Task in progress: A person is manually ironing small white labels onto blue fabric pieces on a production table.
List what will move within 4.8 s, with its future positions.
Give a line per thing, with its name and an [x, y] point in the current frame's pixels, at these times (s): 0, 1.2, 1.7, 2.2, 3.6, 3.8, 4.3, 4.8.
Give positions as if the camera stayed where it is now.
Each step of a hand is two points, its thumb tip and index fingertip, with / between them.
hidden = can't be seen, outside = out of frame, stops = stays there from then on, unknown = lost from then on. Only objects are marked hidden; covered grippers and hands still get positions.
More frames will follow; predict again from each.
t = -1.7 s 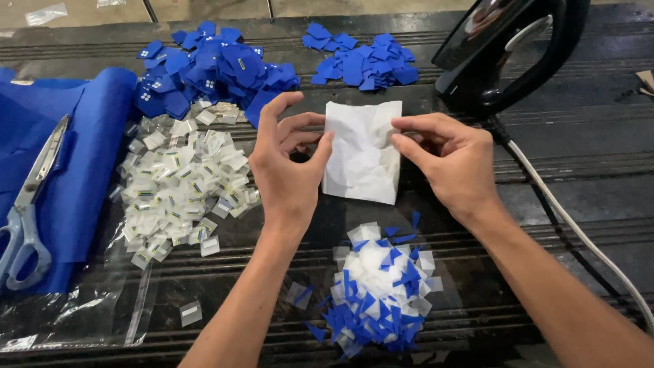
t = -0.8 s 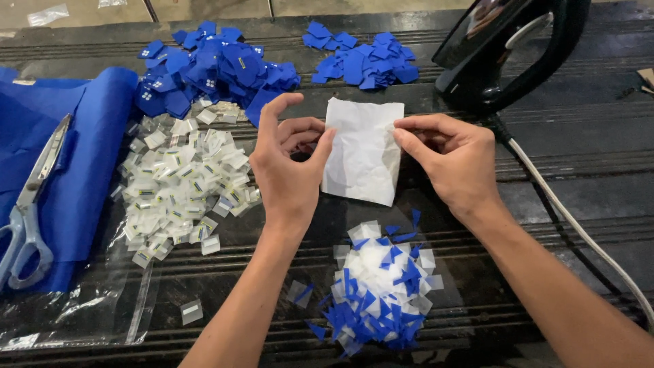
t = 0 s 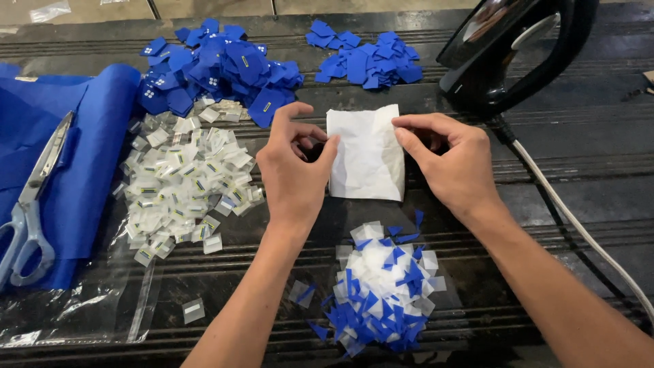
black clothes iron: [513, 51] [513, 51] [513, 51] [513, 51] [519, 17] [512, 19] [465, 92] [480, 138]
left hand: [333, 140]/[311, 111] [348, 155]/[348, 142] [342, 152]/[349, 139] [338, 152]/[349, 141] [340, 152]/[349, 139] [340, 153]/[349, 141] [343, 155]/[344, 142] [339, 149]/[348, 144]
right hand: [397, 133]/[395, 121] [385, 146]/[386, 134] [384, 146]/[387, 135] [384, 146]/[388, 136] [563, 13]/[556, 34] outside/[558, 14] [468, 30]/[501, 39] [461, 66]/[492, 99]

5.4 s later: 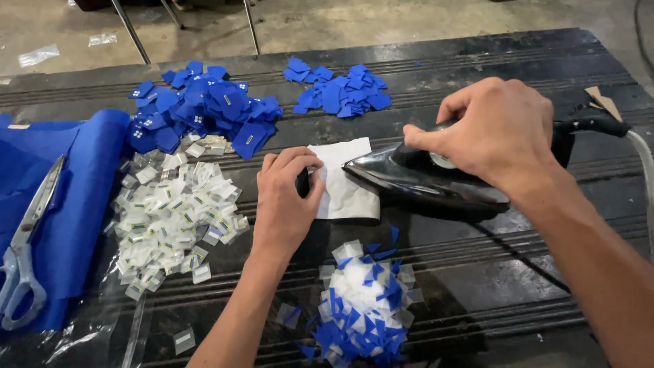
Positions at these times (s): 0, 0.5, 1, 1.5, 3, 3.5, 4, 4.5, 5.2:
white paper sheet: [342, 180] [340, 181] [340, 181] [343, 181] [343, 180] [344, 181] [345, 177] [347, 178] [341, 159]
black clothes iron: [439, 172] [432, 176] [431, 174] [429, 170] [457, 74] [446, 78] [445, 94] stops
left hand: [316, 175]/[323, 167] [317, 176]/[324, 168] [316, 175]/[323, 168] [317, 176]/[324, 168] [316, 178]/[323, 170] [315, 177]/[323, 171] [320, 176]/[323, 170] [359, 218]/[351, 176] [336, 177]/[342, 168]
right hand: [398, 127]/[444, 145] [395, 136]/[441, 155] [394, 131]/[440, 152] [393, 127]/[435, 148] [461, 90]/[486, 81] [452, 97]/[474, 94] [457, 106]/[509, 92] [379, 163]/[375, 148] [389, 151]/[391, 151]

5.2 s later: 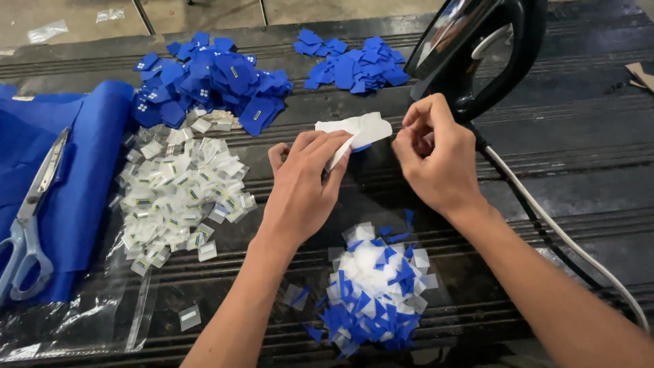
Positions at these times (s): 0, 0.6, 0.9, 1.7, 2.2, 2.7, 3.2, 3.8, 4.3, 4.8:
white paper sheet: [354, 134] [349, 117] [354, 127] [352, 125] [313, 143] [308, 148] [300, 147] [277, 152] stops
blue fabric piece with label: [361, 148] [352, 134] [355, 154] [356, 153] [360, 159] [363, 152] [367, 149] [370, 145] [376, 130] [366, 133]
clear label backing film: hidden hidden hidden [357, 148] [362, 157] [365, 154] [367, 150] [370, 144] [376, 131] [368, 135]
left hand: [347, 154]/[354, 145] [338, 139]/[344, 138] [341, 142]/[341, 162] [339, 138]/[339, 167] [327, 144]/[318, 163] [303, 156]/[304, 138] [282, 157]/[297, 143] [333, 154]/[346, 126] [361, 150]/[359, 113] [363, 143]/[344, 106]
right hand: [405, 128]/[408, 128] [367, 151]/[366, 139] [362, 153]/[365, 141] [366, 160]/[368, 154] [354, 164]/[362, 153] [357, 153]/[366, 141] [360, 157]/[360, 135] [359, 153]/[359, 129] [371, 140]/[381, 102] [361, 147]/[370, 105]

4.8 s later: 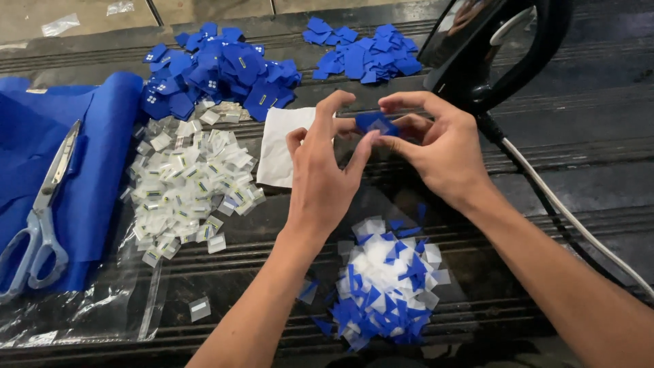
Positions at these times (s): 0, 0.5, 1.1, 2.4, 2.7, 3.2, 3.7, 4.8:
blue fabric piece with label: [376, 125] [368, 129] [365, 132] [363, 125] stops
clear label backing film: [378, 127] [372, 131] [367, 136] [366, 129] stops
left hand: [373, 135]/[354, 96] [367, 139]/[360, 99] [363, 138]/[356, 100] [356, 134]/[331, 94] [357, 136]/[334, 94] [352, 133]/[337, 96] [354, 136]/[338, 94] [356, 139]/[340, 96]
right hand: [371, 139]/[381, 95] [365, 149]/[369, 104] [369, 143]/[369, 106] [365, 145]/[367, 113] [365, 143]/[365, 114] [369, 145]/[370, 118] [366, 143]/[370, 122] [364, 141]/[368, 126]

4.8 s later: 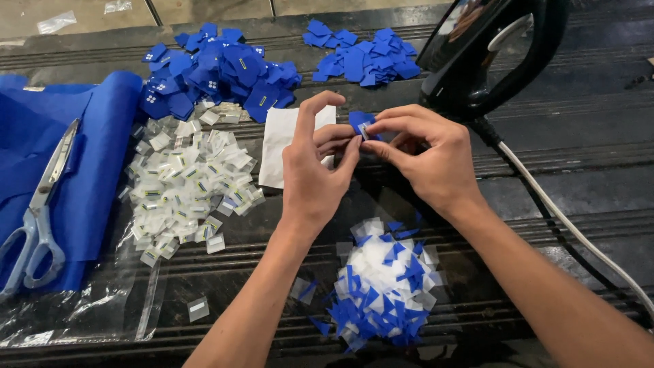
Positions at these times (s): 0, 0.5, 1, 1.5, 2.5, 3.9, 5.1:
clear label backing film: [365, 130] [365, 127] [365, 128] [365, 127] [384, 116] hidden hidden
left hand: [356, 140]/[341, 98] [354, 139]/[342, 98] [354, 141]/[342, 96] [355, 142]/[340, 95] [354, 141]/[338, 96] [343, 130]/[328, 97] [354, 136]/[332, 94]
right hand: [364, 143]/[368, 128] [366, 138]/[369, 125] [365, 137]/[369, 124] [370, 137]/[370, 119] [392, 114]/[390, 111] [376, 170]/[369, 157] [363, 131]/[371, 106]

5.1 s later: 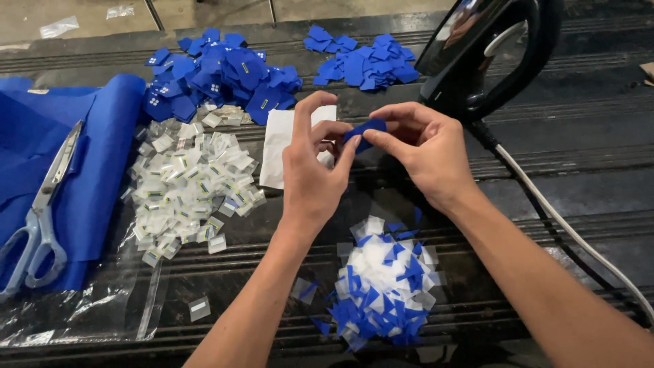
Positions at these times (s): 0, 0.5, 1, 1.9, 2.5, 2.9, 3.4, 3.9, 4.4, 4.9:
blue fabric piece with label: [365, 134] [366, 133] [361, 135] [325, 103] [242, 71] stops
plain blue fabric piece: hidden hidden hidden hidden hidden hidden hidden [349, 78] [345, 65] [372, 121]
left hand: [354, 138]/[333, 97] [356, 137]/[337, 103] [350, 134]/[333, 102] [313, 110]/[315, 98] [232, 76]/[230, 77] [257, 64]/[237, 59] [364, 100]/[370, 91] [360, 102]/[361, 109] [342, 78]/[346, 71] [369, 135]/[347, 111]
right hand: [363, 134]/[371, 109] [367, 134]/[376, 103] [373, 121]/[376, 105] [380, 122]/[374, 106] [378, 124]/[369, 117] [377, 125]/[367, 120] [378, 126]/[366, 114] [378, 126]/[365, 115] [376, 126]/[367, 121] [379, 119]/[380, 97]

